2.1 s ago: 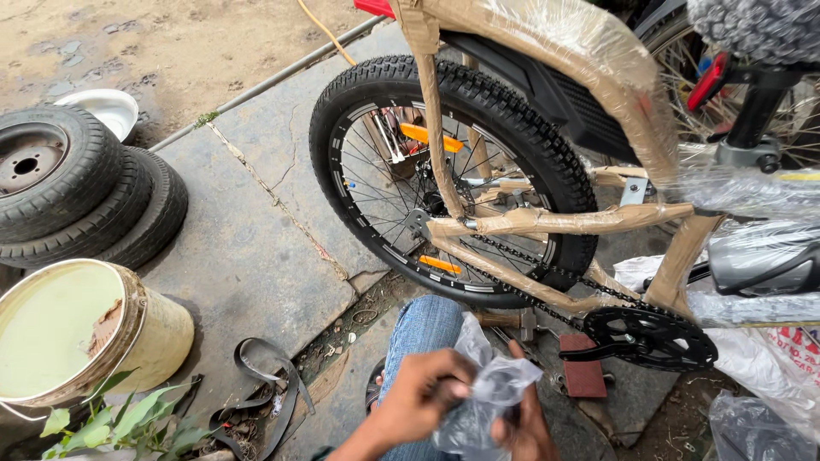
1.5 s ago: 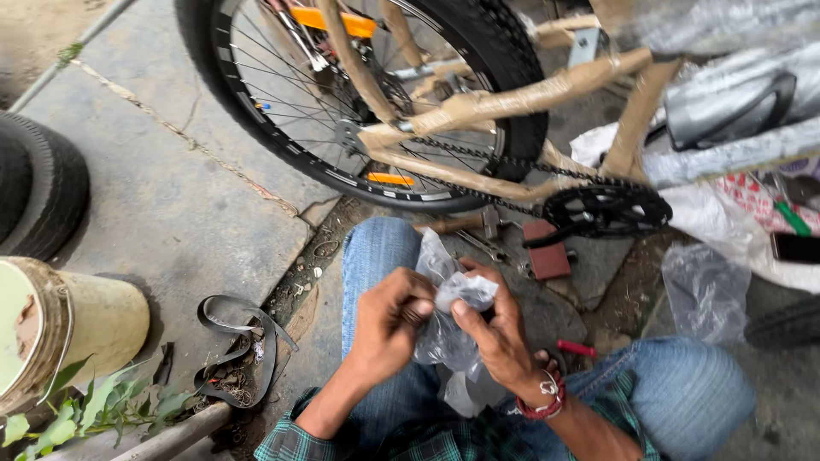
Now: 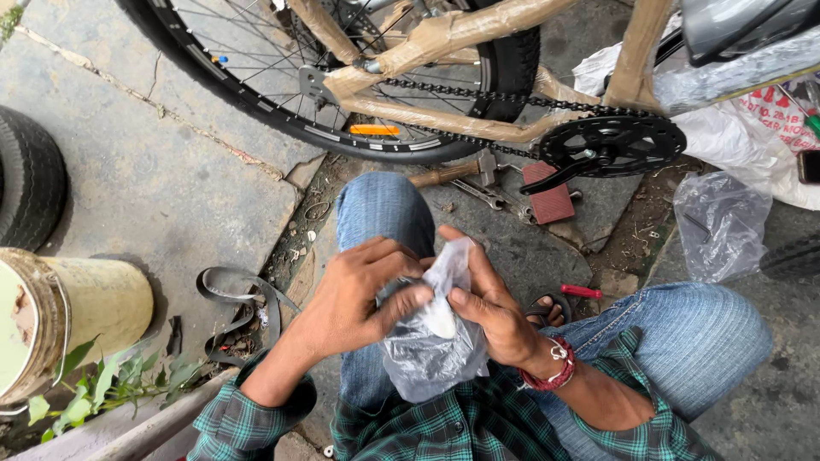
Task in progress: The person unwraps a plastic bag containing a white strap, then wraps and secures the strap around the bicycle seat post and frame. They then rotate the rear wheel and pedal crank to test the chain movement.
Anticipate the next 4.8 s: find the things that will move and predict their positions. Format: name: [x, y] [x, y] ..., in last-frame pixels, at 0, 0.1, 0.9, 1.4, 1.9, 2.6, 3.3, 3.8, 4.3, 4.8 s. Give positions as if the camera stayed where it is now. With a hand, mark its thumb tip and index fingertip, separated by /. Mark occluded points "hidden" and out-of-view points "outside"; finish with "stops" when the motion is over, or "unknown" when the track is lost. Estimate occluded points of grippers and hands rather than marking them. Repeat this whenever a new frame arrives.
clear plastic bag of black and orange parts: [433, 339] [433, 336] [421, 320] [428, 314] [421, 313] [442, 297] [375, 302] [382, 299] [393, 205] [410, 297]
white plastic strap: [439, 314] [437, 307] [411, 296] [405, 288] [413, 298] [445, 285] [418, 318] [441, 309] [477, 230] [470, 304]
left hand: [427, 297]/[416, 279] [418, 278]/[413, 270] [392, 289]/[390, 288] [414, 337]/[401, 267] [409, 304]/[400, 275] [465, 342]/[420, 264] [288, 202]/[315, 214] [321, 272]/[321, 255] [325, 197]/[361, 200] [271, 222]/[344, 276]
right hand: [454, 292]/[447, 232] [452, 298]/[446, 228] [429, 320]/[451, 231] [431, 315]/[447, 236] [429, 317]/[448, 238] [443, 295]/[455, 240] [432, 346]/[427, 343] [465, 342]/[458, 297] [571, 270]/[555, 266] [500, 330]/[489, 303]

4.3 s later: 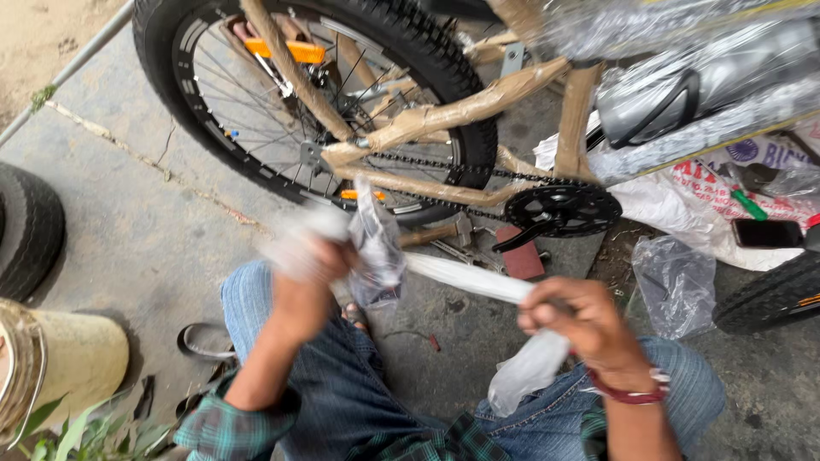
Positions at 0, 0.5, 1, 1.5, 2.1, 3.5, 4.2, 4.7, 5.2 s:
clear plastic bag of black and orange parts: [375, 252] [389, 332] [418, 312] [458, 284] [442, 343] [470, 384] [510, 275] [500, 336] [484, 275]
white plastic strap: [448, 273] [443, 338] [474, 311] [505, 366] [474, 339] [492, 296] [483, 243] [596, 252] [573, 188]
left hand: [317, 244]/[347, 248] [272, 265]/[331, 313] [364, 312]/[362, 287] [492, 396]/[502, 372] [182, 134]/[257, 166] [493, 321]/[507, 311] [411, 183]/[436, 205] [581, 274]/[576, 248] [551, 66]/[554, 9]
right hand: [534, 309]/[521, 306] [473, 365]/[462, 340] [492, 357]/[486, 332] [477, 345]/[457, 333] [471, 362]/[457, 341] [496, 308]/[477, 306] [684, 267]/[644, 274] [542, 280]/[540, 270] [543, 198]/[515, 212]

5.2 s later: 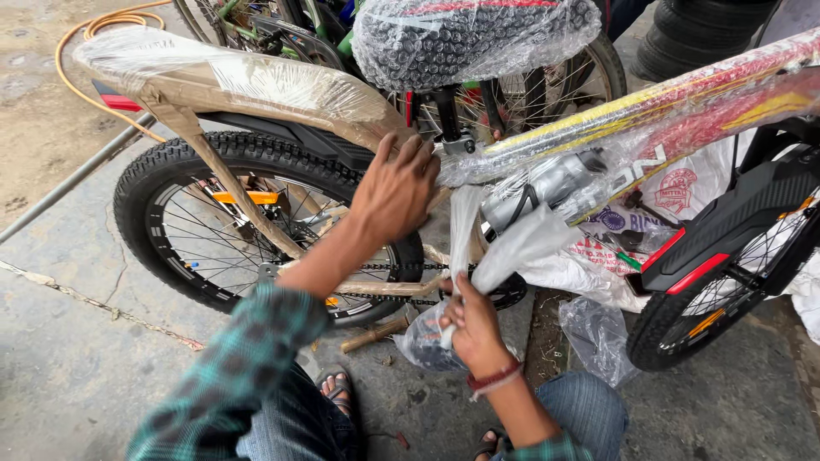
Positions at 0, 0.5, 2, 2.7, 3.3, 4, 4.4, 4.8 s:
clear plastic bag of black and orange parts: [430, 341] [412, 336] [404, 290] [468, 243] [459, 228] [436, 235] stops
white plastic strap: [480, 262] [457, 251] [460, 237] [507, 302] [486, 276] [483, 267] [468, 283] [472, 282]
left hand: [437, 189]/[431, 158] [442, 175]/[426, 146] [452, 158]/[454, 157] [486, 127]/[482, 117] [502, 84]/[502, 100] [516, 95]/[515, 107] [539, 102]/[541, 95] [537, 95]/[541, 86]
right hand: [461, 273]/[444, 287] [440, 267]/[435, 273] [424, 207]/[404, 205] [495, 264]/[461, 243] [463, 254]/[433, 243] [462, 254]/[448, 251] [460, 261]/[448, 249] [461, 267]/[442, 253]

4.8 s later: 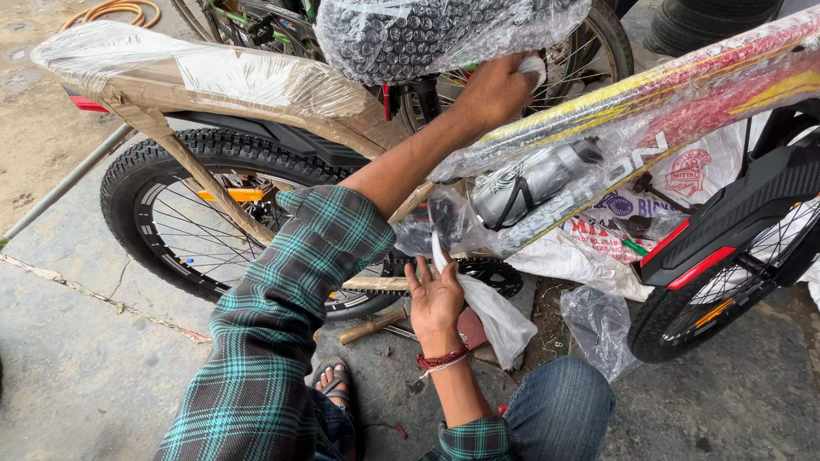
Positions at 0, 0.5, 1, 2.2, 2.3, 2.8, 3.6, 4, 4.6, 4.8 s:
clear plastic bag of black and orange parts: [433, 225] [426, 225] [417, 227] [434, 227] [433, 224] [426, 214] [419, 236] [433, 230] [420, 237] [431, 242]
white plastic strap: [464, 282] [477, 265] [474, 233] [474, 254] [468, 258] [434, 241] [491, 182] [486, 142] [468, 212] [474, 224]
left hand: [532, 77]/[537, 65] [516, 98]/[522, 93] [514, 110]/[521, 108] [508, 87]/[515, 81] [509, 88]/[514, 77] [520, 102]/[519, 84] [502, 127]/[499, 102] [472, 123]/[473, 96] [424, 163]/[438, 178] [473, 163]/[476, 172]
right hand: [455, 263]/[436, 248] [454, 258]/[454, 253] [429, 248]/[445, 247] [417, 237]/[450, 241] [413, 237]/[449, 238] [405, 228]/[418, 229] [478, 168]/[474, 170] [483, 146]/[486, 137] [465, 212]/[454, 199] [462, 225]/[455, 197]

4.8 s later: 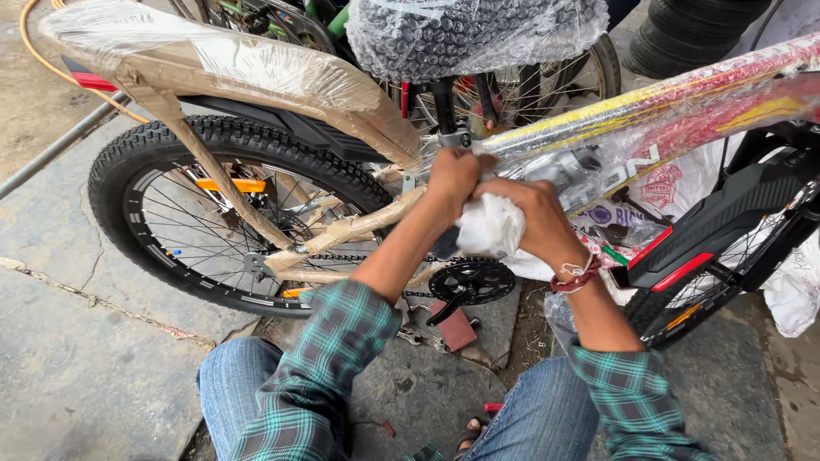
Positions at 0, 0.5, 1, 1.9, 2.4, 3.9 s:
clear plastic bag of black and orange parts: [445, 236] [474, 220] [474, 205] [470, 212] [472, 215] [407, 229]
white plastic strap: [488, 220] [490, 123] [484, 127] [462, 120] [468, 118] [472, 208]
left hand: [486, 162]/[488, 171] [472, 165]/[461, 175] [472, 162]/[462, 168] [455, 169]/[453, 157] [448, 169]/[450, 134] [473, 208]/[488, 190]
right hand: [481, 220]/[477, 192] [483, 103]/[483, 99] [474, 111]/[471, 107] [476, 99]/[470, 97] [479, 100]/[471, 98] [469, 244]/[466, 233]

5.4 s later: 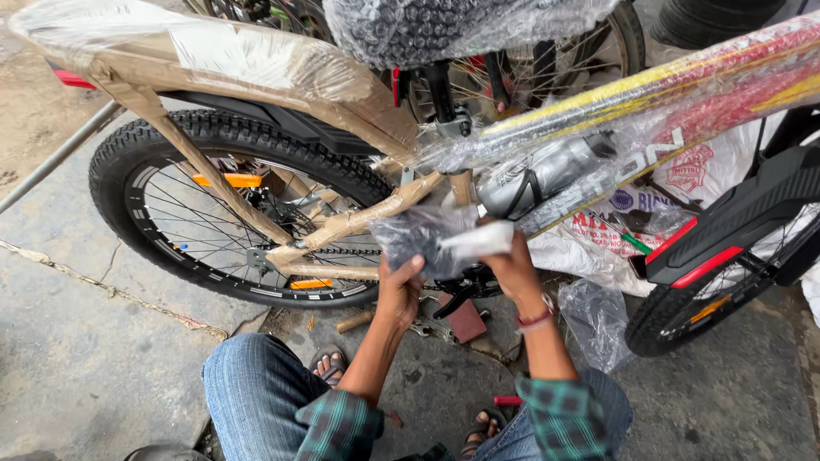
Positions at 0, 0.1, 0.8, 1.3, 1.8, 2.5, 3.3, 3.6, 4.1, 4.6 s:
clear plastic bag of black and orange parts: [420, 241] [417, 252] [372, 248] [355, 261] [378, 281] [410, 168] [321, 71] [344, 80] stops
white plastic strap: [478, 241] [474, 277] [420, 364] [451, 320] [423, 337] [436, 257] [377, 177] [411, 155] [420, 161] [432, 186]
left hand: [420, 259]/[410, 232] [410, 270]/[400, 232] [378, 280]/[328, 220] [360, 290]/[307, 226] [359, 292]/[336, 207] [424, 158]/[369, 109] [309, 9]/[315, 4] [339, 90]/[328, 14] [341, 93]/[318, 55] [431, 154]/[431, 118]
right hand: [474, 249]/[475, 230] [483, 275]/[482, 250] [433, 294]/[469, 236] [445, 326]/[438, 327] [401, 330]/[401, 267] [431, 207]/[434, 188] [370, 151]/[384, 112] [407, 163]/[415, 147] [431, 191]/[430, 193] [459, 134]/[474, 128]

